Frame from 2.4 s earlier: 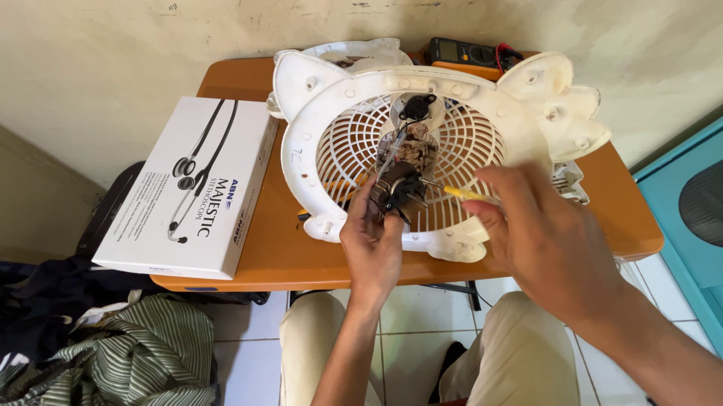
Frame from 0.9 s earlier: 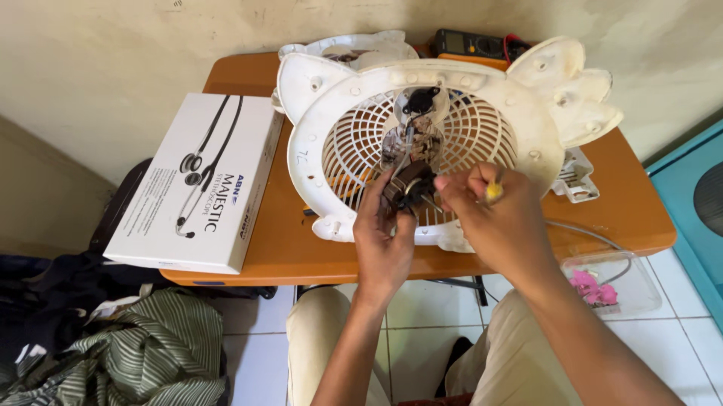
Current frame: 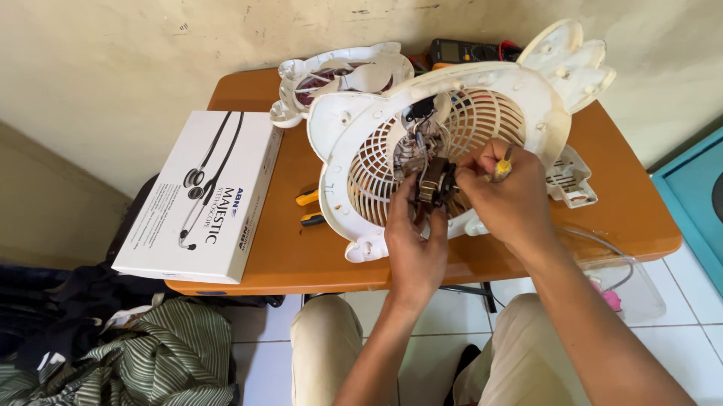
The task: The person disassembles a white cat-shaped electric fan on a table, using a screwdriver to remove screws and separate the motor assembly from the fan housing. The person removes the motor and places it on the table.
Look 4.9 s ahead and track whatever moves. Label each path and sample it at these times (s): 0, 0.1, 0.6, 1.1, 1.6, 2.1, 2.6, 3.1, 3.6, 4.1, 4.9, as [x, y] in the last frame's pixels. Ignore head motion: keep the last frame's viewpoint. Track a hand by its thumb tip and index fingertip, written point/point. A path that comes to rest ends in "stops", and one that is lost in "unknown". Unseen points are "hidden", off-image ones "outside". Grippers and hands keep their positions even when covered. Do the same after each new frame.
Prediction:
yellow and clear screwdriver: [503, 169] [502, 168] [496, 179] [471, 204] [441, 228] [453, 194] [532, 224] [620, 279] [597, 281] [464, 252] [465, 246]
left hand: [438, 209]/[415, 173] [437, 208]/[416, 172] [427, 215]/[411, 173] [414, 220]/[408, 179] [415, 220]/[404, 181] [421, 216]/[403, 188] [422, 215]/[403, 188] [420, 221]/[402, 191] [418, 219]/[401, 190] [419, 217]/[402, 191] [418, 215]/[407, 188]
right hand: [464, 171]/[475, 177] [465, 173]/[470, 176] [463, 178]/[481, 187] [454, 189]/[473, 198] [446, 195]/[464, 200] [460, 202]/[470, 200] [531, 229]/[545, 225] [613, 290]/[619, 290] [591, 293]/[600, 295] [469, 265]/[468, 263] [484, 248]/[460, 263]

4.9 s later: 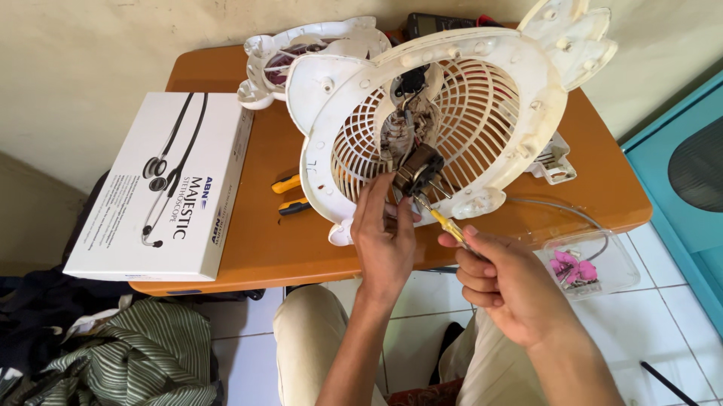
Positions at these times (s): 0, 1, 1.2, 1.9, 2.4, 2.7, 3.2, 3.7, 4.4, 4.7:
white cat-shaped fan housing: [427, 129] [432, 127] [437, 117] [446, 120] [428, 119] [431, 122] [436, 128] stops
dark metal fan motor: [418, 169] [431, 166] [437, 158] [440, 156] [423, 156] [419, 164] [422, 167] stops
yellow and clear screwdriver: [452, 230] [474, 211] [488, 200] [493, 195] [449, 217] [429, 223] [431, 220] [430, 215] [443, 215] [455, 222]
left hand: [404, 199]/[392, 171] [429, 195]/[382, 159] [441, 188]/[401, 150] [432, 191]/[416, 152] [408, 163]/[402, 136] [409, 172]/[404, 147] [416, 180]/[407, 157] [421, 174]/[406, 157] [423, 175]/[408, 161] [425, 177]/[409, 163]
right hand: [471, 231]/[447, 247] [486, 215]/[472, 225] [500, 198]/[487, 216] [505, 197]/[498, 214] [461, 225]/[442, 228] [444, 228]/[427, 238] [440, 228]/[422, 242] [442, 248]/[447, 229] [454, 223]/[456, 235] [457, 235]/[463, 226]

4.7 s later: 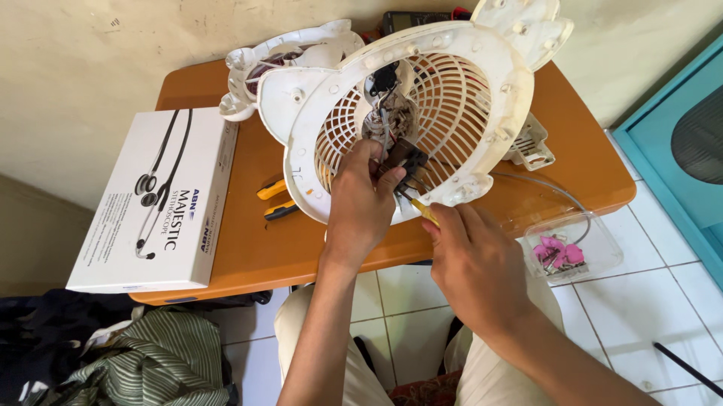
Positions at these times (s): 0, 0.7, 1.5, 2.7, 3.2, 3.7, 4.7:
white cat-shaped fan housing: [404, 120] [407, 120] [402, 122] [405, 124] [395, 128] [396, 135] [395, 125]
dark metal fan motor: [404, 159] [405, 160] [396, 167] stops
yellow and clear screwdriver: [427, 213] [424, 209] [452, 130] [419, 94] [400, 79] [408, 85] [397, 78]
left hand: [399, 170]/[381, 159] [397, 173]/[380, 162] [388, 178]/[368, 154] [342, 73]/[344, 72] [351, 73]/[353, 71] [348, 72]/[353, 71] [353, 69]/[358, 59]
right hand: [429, 226]/[434, 216] [430, 222]/[427, 210] [452, 144]/[453, 114] [425, 107]/[423, 89] [426, 136]/[410, 87] [414, 96]/[411, 108] [420, 99]/[412, 92]

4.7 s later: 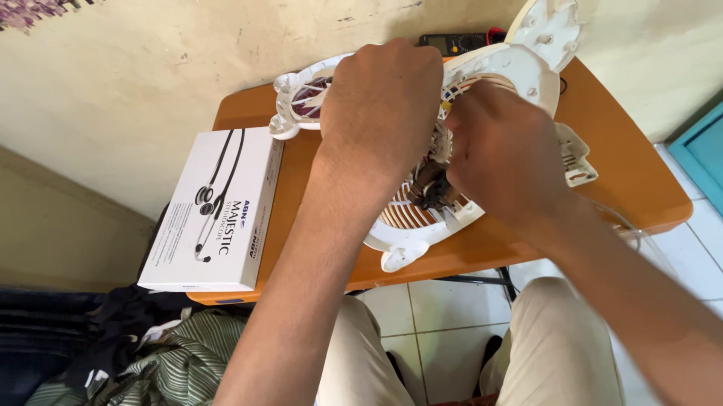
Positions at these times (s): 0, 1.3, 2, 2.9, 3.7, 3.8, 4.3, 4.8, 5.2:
white cat-shaped fan housing: [443, 149] [463, 149] [464, 148] [475, 147] [472, 151] [472, 151] [470, 149] [466, 151] [465, 153]
yellow and clear screwdriver: [446, 107] [470, 105] [485, 110] [496, 107] [498, 114] [499, 111] [500, 118] [485, 113] [487, 121]
left hand: [405, 100]/[411, 91] [412, 108]/[416, 109] [413, 114]/[418, 102] [418, 114]/[427, 100] [418, 109]/[427, 92] [419, 109]/[427, 95] [416, 112]/[424, 100] stops
right hand: [467, 126]/[460, 120] [478, 121]/[483, 115] [501, 114]/[509, 115] [501, 128]/[514, 112] [509, 130]/[526, 103] [499, 133]/[521, 109] [510, 136]/[507, 102] [517, 165]/[497, 114] [504, 145]/[506, 119]

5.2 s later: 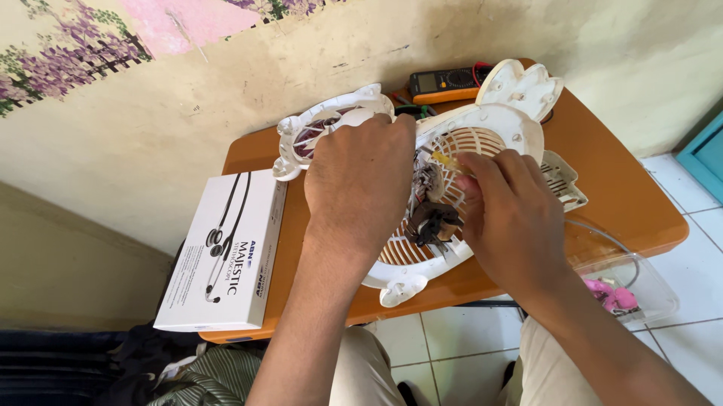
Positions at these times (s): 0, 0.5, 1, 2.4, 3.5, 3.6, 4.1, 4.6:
yellow and clear screwdriver: [450, 164] [439, 197] [438, 180] [468, 173] [450, 172] [458, 174] [460, 172] [466, 180]
left hand: [386, 162]/[391, 150] [408, 165]/[392, 156] [420, 161]/[397, 151] [405, 195]/[396, 151] stops
right hand: [469, 184]/[466, 161] [423, 168]/[431, 171] [422, 155]/[428, 152] [472, 185]/[476, 173] [454, 195]/[448, 179] [452, 182]/[459, 169] [454, 178]/[468, 150] [464, 189]/[472, 178]

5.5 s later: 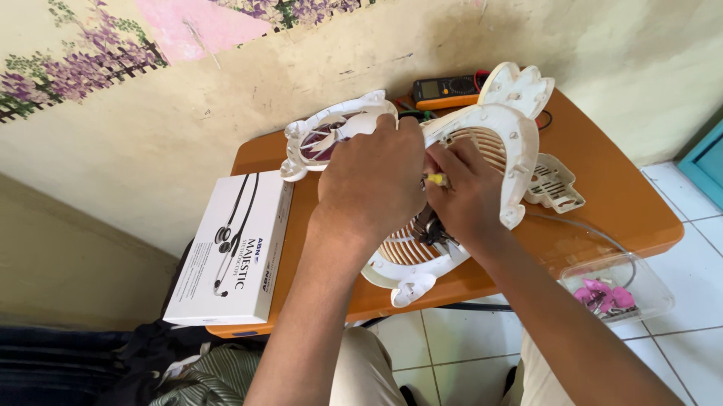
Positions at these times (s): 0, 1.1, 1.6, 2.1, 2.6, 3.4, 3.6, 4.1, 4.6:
yellow and clear screwdriver: [436, 178] [618, 262] [643, 250] [482, 235] [435, 202] [407, 196] [416, 195] [410, 197] [402, 192]
left hand: [410, 182]/[401, 153] [399, 194]/[395, 154] [403, 177]/[406, 133] [406, 258]/[351, 214] [408, 270]/[400, 248] [401, 269]/[392, 240] [401, 270]/[356, 223] stops
right hand: [430, 175]/[429, 152] [590, 259]/[584, 252] [639, 273]/[627, 259] [497, 260]/[491, 237] [444, 216]/[440, 203] [440, 240]/[423, 197] [427, 198]/[428, 213] [424, 197]/[423, 192] [407, 197]/[412, 182]

